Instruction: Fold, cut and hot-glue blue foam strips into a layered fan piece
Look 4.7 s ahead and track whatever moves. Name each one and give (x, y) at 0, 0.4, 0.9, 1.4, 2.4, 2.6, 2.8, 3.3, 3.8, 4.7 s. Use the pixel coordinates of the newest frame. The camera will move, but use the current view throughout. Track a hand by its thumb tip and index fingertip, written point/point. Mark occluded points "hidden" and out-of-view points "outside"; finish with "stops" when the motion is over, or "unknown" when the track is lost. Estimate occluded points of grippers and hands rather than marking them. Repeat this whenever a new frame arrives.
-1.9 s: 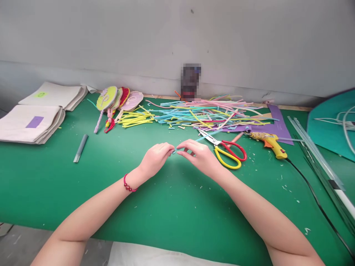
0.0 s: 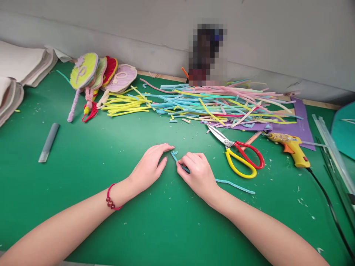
left hand: (165, 157)/(174, 149) (164, 155)/(173, 150) (164, 163)/(177, 153) (170, 173)/(178, 162) (166, 163)/(174, 147) (165, 162)/(173, 145) (160, 161)/(173, 145) (164, 166)/(176, 153) stops
right hand: (180, 161)/(181, 168) (181, 161)/(181, 168) (180, 161)/(181, 169) (180, 161)/(182, 169) (180, 161)/(182, 168) (180, 161)/(182, 168) (181, 161)/(182, 168) (181, 161)/(182, 167) (179, 159)/(177, 158) (183, 160)/(176, 157)

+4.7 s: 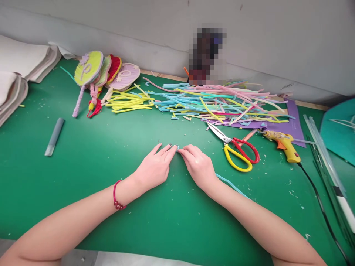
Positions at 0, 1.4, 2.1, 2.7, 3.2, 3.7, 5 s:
long light blue foam strip: (216, 175) (198, 123) (195, 119) (193, 117) (197, 119) stops
left hand: (167, 161)/(178, 148) (164, 159)/(179, 151) (163, 159)/(177, 150) (163, 158)/(178, 150) (165, 152)/(176, 148) (170, 148)/(174, 143) (171, 150)/(175, 146)
right hand: (184, 154)/(178, 152) (189, 145)/(183, 147) (183, 146)/(181, 147) (183, 146)/(179, 148) stops

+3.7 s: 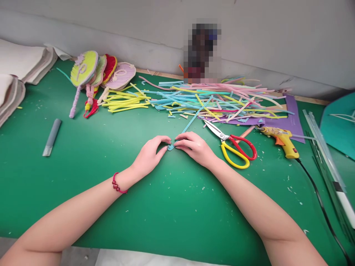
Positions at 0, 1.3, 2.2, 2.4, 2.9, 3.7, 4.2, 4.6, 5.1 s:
red and yellow scissors: (229, 142) (229, 142) (229, 142) (229, 142) (228, 142) (223, 155) (215, 162) (212, 159) (210, 155)
left hand: (166, 147)/(170, 142) (167, 148)/(171, 144) (167, 149)/(170, 145) (167, 149)/(171, 144) (164, 146)/(167, 143) (177, 177)/(178, 164) (176, 170)/(171, 158) stops
right hand: (178, 146)/(174, 147) (178, 146)/(174, 148) (178, 146)/(173, 146) (178, 145)/(175, 145) (234, 152)/(234, 142) (222, 158)/(230, 168) (208, 169)/(223, 172) (205, 167)/(219, 168) (204, 165)/(219, 162)

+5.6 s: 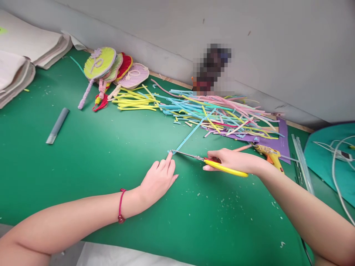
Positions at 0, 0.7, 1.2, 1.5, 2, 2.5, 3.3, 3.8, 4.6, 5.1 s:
red and yellow scissors: (209, 161) (208, 163) (208, 163) (215, 161) (224, 161) (230, 158) stops
right hand: (204, 170)/(218, 168) (200, 169)/(216, 170) (198, 169)/(216, 171) (206, 167)/(221, 168) (225, 168)/(228, 161) (228, 159)/(224, 154) (178, 151)/(176, 154) stops

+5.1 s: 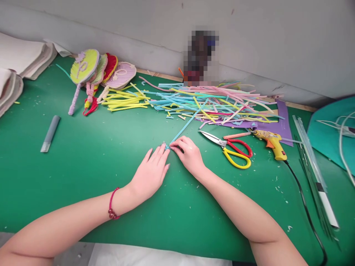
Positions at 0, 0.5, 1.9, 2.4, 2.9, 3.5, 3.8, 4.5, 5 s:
long light blue foam strip: (189, 121) (189, 122) (190, 121) (190, 123) (216, 110) (194, 169) (198, 173) (184, 183) (179, 180)
left hand: (167, 164)/(169, 151) (163, 147)/(166, 142) (163, 144)/(166, 142) (159, 137)/(160, 137) (157, 135)/(159, 132) (163, 148)/(165, 146) (163, 148)/(163, 148) (155, 139)/(159, 141) (155, 147)/(162, 142)
right hand: (173, 146)/(170, 148) (172, 147)/(169, 147) (176, 143)/(171, 143) (192, 130)/(185, 127) (218, 113)/(213, 111) (193, 165)/(192, 168) (193, 169)/(193, 172) (181, 174)/(182, 181) (179, 173)/(180, 182)

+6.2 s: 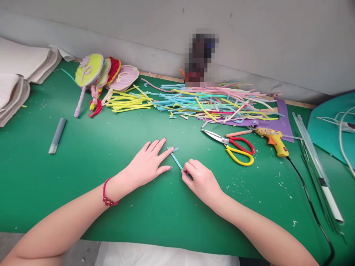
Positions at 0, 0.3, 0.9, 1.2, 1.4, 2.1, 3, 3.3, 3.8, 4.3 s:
long light blue foam strip: (187, 175) (187, 175) (189, 175) (190, 176) (192, 173) (202, 177) (202, 173) (202, 172) (205, 173) (208, 143)
left hand: (171, 167)/(174, 148) (170, 166)/(173, 148) (170, 166)/(173, 148) (170, 167)/(173, 149) (169, 168)/(173, 149) (169, 167)/(172, 149) (169, 164)/(172, 149) (166, 160)/(172, 149) stops
right hand: (187, 169)/(186, 176) (187, 169)/(186, 177) (188, 170)/(188, 176) (188, 170)/(188, 176) (189, 169)/(184, 168) (176, 157)/(174, 156) (177, 157)/(177, 160) (177, 156)/(177, 159) (177, 156)/(174, 156) (175, 151)/(175, 153)

